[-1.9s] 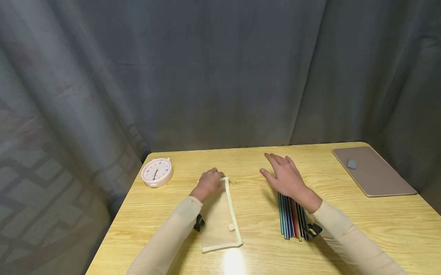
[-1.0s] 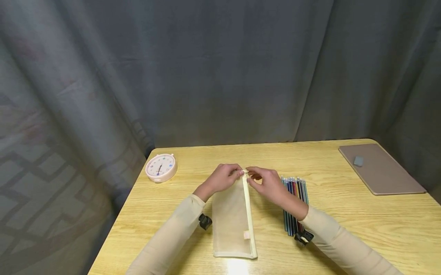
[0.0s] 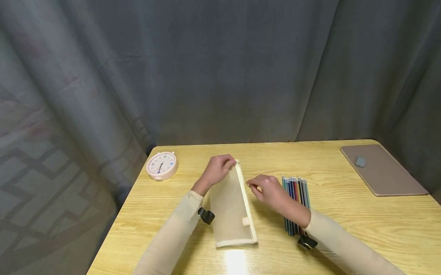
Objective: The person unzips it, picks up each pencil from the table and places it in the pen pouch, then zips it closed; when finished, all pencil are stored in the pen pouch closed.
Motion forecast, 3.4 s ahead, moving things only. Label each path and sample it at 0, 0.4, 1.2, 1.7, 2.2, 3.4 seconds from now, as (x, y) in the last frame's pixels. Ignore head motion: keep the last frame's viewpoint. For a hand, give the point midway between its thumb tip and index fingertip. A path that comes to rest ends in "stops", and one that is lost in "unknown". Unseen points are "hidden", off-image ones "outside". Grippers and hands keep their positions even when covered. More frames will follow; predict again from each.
cream mesh zipper pen pouch: (232, 206) (227, 197) (225, 191) (232, 191) (237, 188) (232, 187)
left hand: (237, 164) (220, 157) (211, 154) (213, 158) (217, 160) (231, 183)
right hand: (251, 188) (258, 205) (269, 208) (273, 201) (269, 202) (260, 208)

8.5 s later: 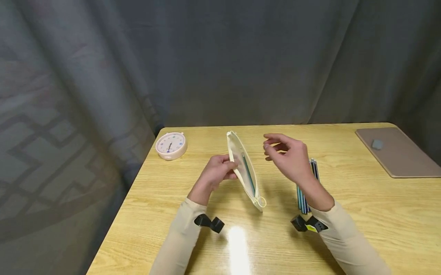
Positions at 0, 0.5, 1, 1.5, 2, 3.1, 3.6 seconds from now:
blue striped pencil: (317, 188) (317, 188) (317, 188) (317, 188) (313, 192) (309, 189) (282, 180)
right hand: (268, 142) (293, 143) (316, 161) (325, 175) (323, 175) (320, 168) (297, 154)

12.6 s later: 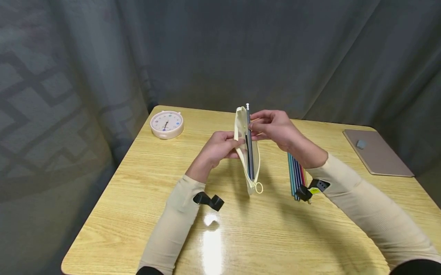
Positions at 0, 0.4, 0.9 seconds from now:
black striped pencil: (250, 142) (249, 143) (248, 156)
right hand: (252, 122) (253, 124) (290, 130)

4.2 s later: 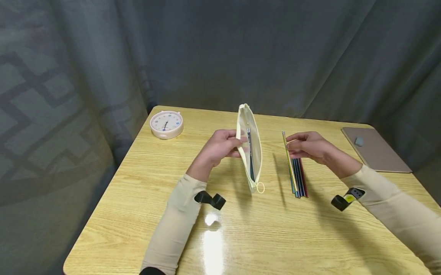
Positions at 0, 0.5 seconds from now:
yellow pencil: (290, 161) (275, 150)
right hand: (291, 143) (276, 133)

